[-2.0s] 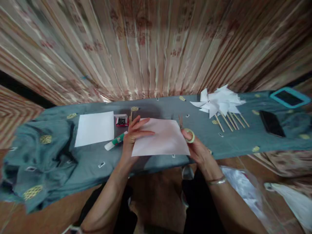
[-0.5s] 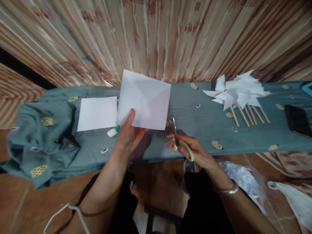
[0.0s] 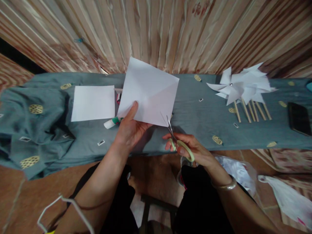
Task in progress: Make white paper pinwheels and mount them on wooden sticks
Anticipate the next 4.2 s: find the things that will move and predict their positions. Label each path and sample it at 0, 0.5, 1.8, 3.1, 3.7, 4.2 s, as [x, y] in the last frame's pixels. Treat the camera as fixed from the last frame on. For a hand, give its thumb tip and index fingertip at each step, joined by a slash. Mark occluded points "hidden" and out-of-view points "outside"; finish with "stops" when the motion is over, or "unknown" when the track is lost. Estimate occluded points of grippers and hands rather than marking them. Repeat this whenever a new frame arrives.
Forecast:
left hand: [137, 102]/[141, 97] [140, 103]/[144, 98] [138, 103]/[140, 97] [156, 115]/[146, 104] stops
right hand: [174, 150]/[162, 140] [173, 151]/[163, 141] [166, 153]/[162, 143] [166, 150]/[162, 142] [164, 151]/[163, 141] [163, 149]/[162, 141]

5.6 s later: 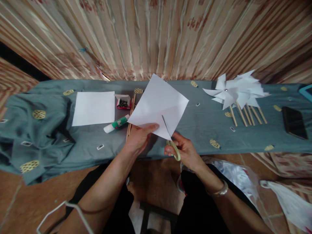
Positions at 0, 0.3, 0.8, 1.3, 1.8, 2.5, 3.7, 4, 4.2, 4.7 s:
creased white paper square: [159, 108] [161, 109] [161, 109] [148, 103] [172, 126] [168, 113] [173, 116] stops
scissors with pale green handles: [171, 141] [172, 141] [172, 141] [189, 140] [206, 120] [198, 120] [202, 122] stops
left hand: [162, 126]/[153, 112] [165, 127]/[155, 115] [163, 127]/[156, 115] [148, 119]/[141, 104] [165, 134]/[162, 122] [179, 131]/[171, 120] [164, 123]/[160, 117] [165, 124]/[160, 114] [165, 124]/[161, 115] [167, 124]/[162, 120]
right hand: [163, 149]/[163, 139] [165, 148]/[164, 138] [164, 148]/[163, 139] [188, 149]/[181, 146] [193, 127]/[194, 120] [182, 124]/[187, 119] [186, 129]/[190, 123] [186, 130]/[190, 123] [187, 129]/[191, 123] [189, 127]/[192, 121]

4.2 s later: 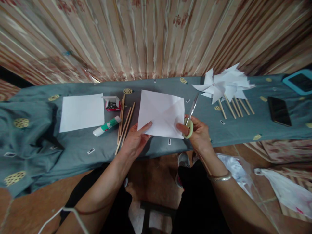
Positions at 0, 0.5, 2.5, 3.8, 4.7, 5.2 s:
creased white paper square: [161, 114] [163, 115] [143, 106] [140, 106] [143, 108] [145, 109]
scissors with pale green handles: [190, 119] [191, 118] [166, 146] [164, 144] stops
left hand: [153, 123]/[150, 115] [155, 123]/[151, 119] [153, 123]/[143, 112] [151, 123]/[145, 113] [153, 125]/[148, 118] [155, 128]/[150, 119]
right hand: [175, 126]/[180, 120] [177, 124]/[181, 118] [165, 154]/[158, 150] [160, 156]/[157, 150] [159, 155]/[157, 147] [159, 153]/[157, 147]

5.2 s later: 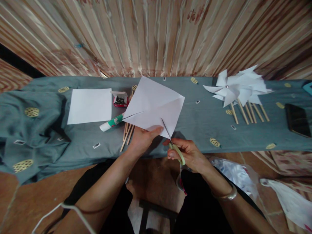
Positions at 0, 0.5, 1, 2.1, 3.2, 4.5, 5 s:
creased white paper square: [154, 107] [157, 109] [158, 110] [160, 111] [156, 114] [170, 113] [154, 108]
scissors with pale green handles: [172, 143] [174, 143] [174, 143] [173, 143] [215, 123] [192, 119] [183, 128]
left hand: [164, 127]/[158, 118] [166, 129]/[160, 122] [166, 130]/[160, 122] [168, 132]/[161, 122] [164, 134]/[157, 121] [165, 127]/[163, 115] [158, 122]/[152, 114]
right hand: [166, 154]/[164, 147] [166, 154]/[164, 146] [166, 153]/[163, 146] [166, 151]/[168, 150] [208, 129]/[200, 124] [178, 123]/[182, 116] [172, 129]/[172, 126]

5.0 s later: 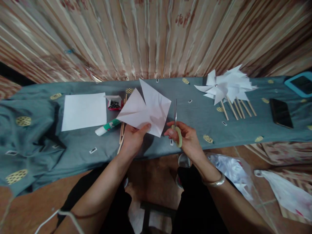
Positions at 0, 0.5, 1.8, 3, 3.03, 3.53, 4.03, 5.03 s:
creased white paper square: [148, 110] [140, 105] [143, 106] [142, 106] [142, 106] [148, 108] [147, 109] [152, 113]
scissors with pale green handles: [176, 127] [162, 146] [163, 145] [162, 145] [162, 145] [163, 145] [162, 145] [165, 144]
left hand: [152, 123]/[146, 116] [147, 119]/[138, 107] [148, 122]/[141, 111] [146, 121]/[143, 116] [146, 122]/[143, 116] [150, 126]/[146, 120] [149, 125]/[145, 120] [155, 129]/[150, 124]
right hand: [165, 129]/[166, 127] [162, 152]/[155, 152] [158, 154]/[155, 151] [154, 156]/[155, 150] [154, 156]/[155, 150] [155, 155]/[156, 148] [153, 154]/[155, 148] [155, 151]/[156, 148]

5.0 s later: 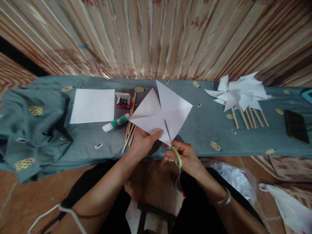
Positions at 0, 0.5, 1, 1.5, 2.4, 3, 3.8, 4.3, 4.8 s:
creased white paper square: [162, 113] [161, 113] [162, 115] [161, 115] [154, 110] [172, 128] [166, 122] [150, 106] hidden
scissors with pale green handles: [173, 147] [173, 147] [174, 146] [174, 146] [194, 147] [205, 122] [190, 128] [176, 149] [176, 151]
left hand: [164, 130]/[158, 125] [163, 131]/[159, 124] [164, 132]/[160, 127] [164, 132]/[161, 127] [156, 125]/[150, 115] [167, 142]/[165, 132] [174, 134]/[169, 127] [156, 121]/[151, 110] unknown
right hand: [163, 153]/[163, 149] [163, 153]/[162, 150] [164, 152]/[166, 151] [163, 151]/[163, 150] [197, 158]/[185, 153] [195, 123]/[193, 122] [178, 130]/[181, 125] [174, 154]/[166, 153] [174, 158]/[167, 156]

